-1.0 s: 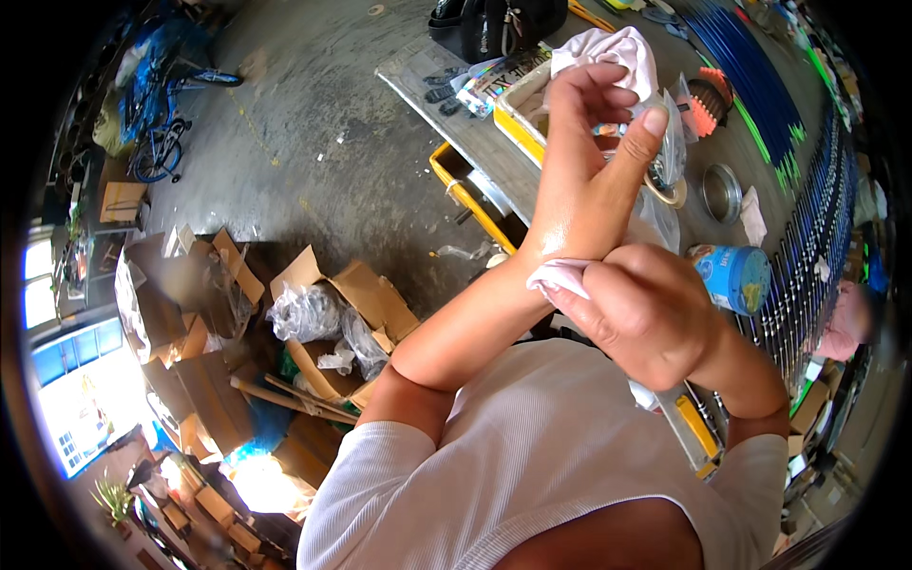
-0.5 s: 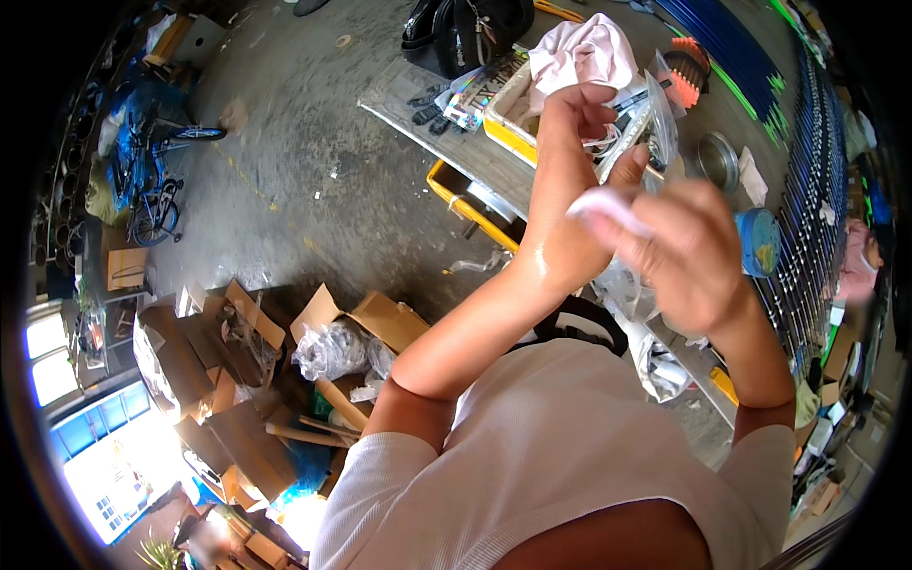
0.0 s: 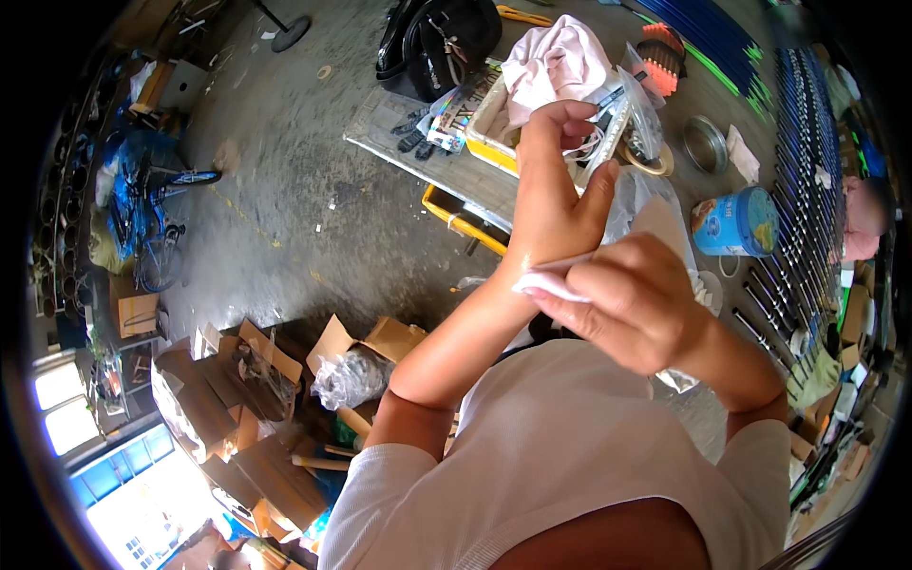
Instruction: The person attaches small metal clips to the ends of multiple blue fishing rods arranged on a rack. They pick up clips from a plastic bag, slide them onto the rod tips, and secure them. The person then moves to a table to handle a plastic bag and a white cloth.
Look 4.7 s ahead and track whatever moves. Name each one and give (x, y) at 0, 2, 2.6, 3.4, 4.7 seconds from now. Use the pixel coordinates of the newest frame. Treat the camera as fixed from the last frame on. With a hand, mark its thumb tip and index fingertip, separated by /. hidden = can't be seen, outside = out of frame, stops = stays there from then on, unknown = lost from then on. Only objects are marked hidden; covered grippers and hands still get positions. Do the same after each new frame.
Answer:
small pale pink rag: (550, 281) (740, 177) stops
clear plastic bag of metal clips: (644, 211) (644, 211) (637, 234) (645, 241) (634, 231)
left hand: (612, 178)/(584, 114) (611, 248)/(607, 232) (564, 263)/(568, 242) (597, 258)/(602, 247) (666, 362)/(668, 356)
right hand: (575, 283)/(554, 261) (796, 207)/(793, 195) (665, 278)/(673, 246) (673, 354)/(683, 341) (703, 326)/(706, 316)

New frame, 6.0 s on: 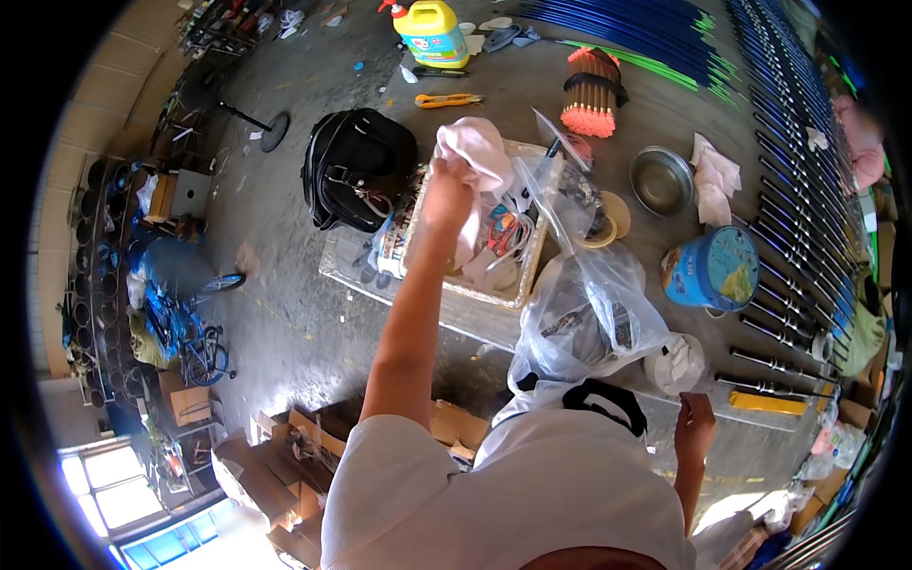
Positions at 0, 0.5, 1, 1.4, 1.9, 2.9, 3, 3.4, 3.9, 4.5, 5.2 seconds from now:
large pink cloth: (475, 154) (402, 171) (429, 186) (432, 176) (433, 183) (443, 188) stops
small white cloth: hidden hidden hidden hidden hidden (496, 206) (497, 199) (538, 247) (759, 253) (668, 193) (648, 181)
left hand: (460, 182)/(465, 160) (434, 216)/(416, 193) (517, 209)/(512, 201) (481, 189)/(487, 191) (503, 203)/(497, 201) (474, 169)/(475, 169) (471, 164)/(470, 169) (490, 188)/(525, 195) (608, 263)/(611, 252) (437, 360)/(440, 362) (457, 355)/(459, 355)
right hand: (689, 403)/(685, 396) (693, 391)/(689, 384) (692, 410)/(689, 403) (684, 417)/(681, 411) (689, 408)/(686, 402) (686, 418)/(683, 410) (686, 413)/(683, 405) (676, 401)/(682, 381) (765, 240)/(763, 223) (663, 190)/(651, 173) (657, 191)/(651, 179)

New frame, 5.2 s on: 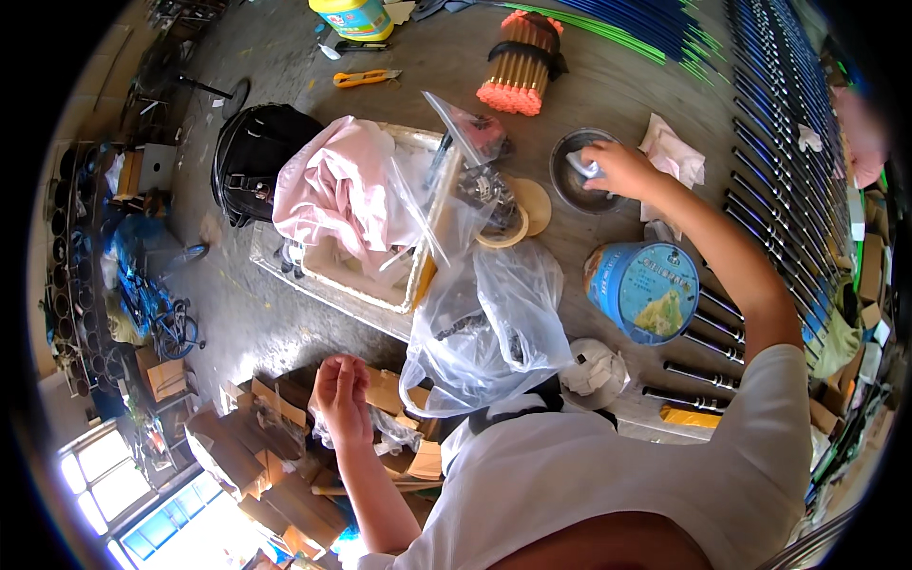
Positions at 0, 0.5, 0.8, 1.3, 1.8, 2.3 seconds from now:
small white cloth: (584, 165) (594, 175) (592, 156) (585, 164) (628, 133) (680, 505)
left hand: (343, 361)/(347, 360) (343, 374)/(348, 375) (349, 372)/(353, 373) (351, 374)/(356, 375) (340, 335)/(344, 335) (378, 241)/(382, 239)
right hand: (594, 178)/(588, 163) (590, 174)/(583, 158) (581, 152)/(579, 147) (567, 158)/(584, 162) (616, 121)/(610, 122) (689, 500)/(689, 491)

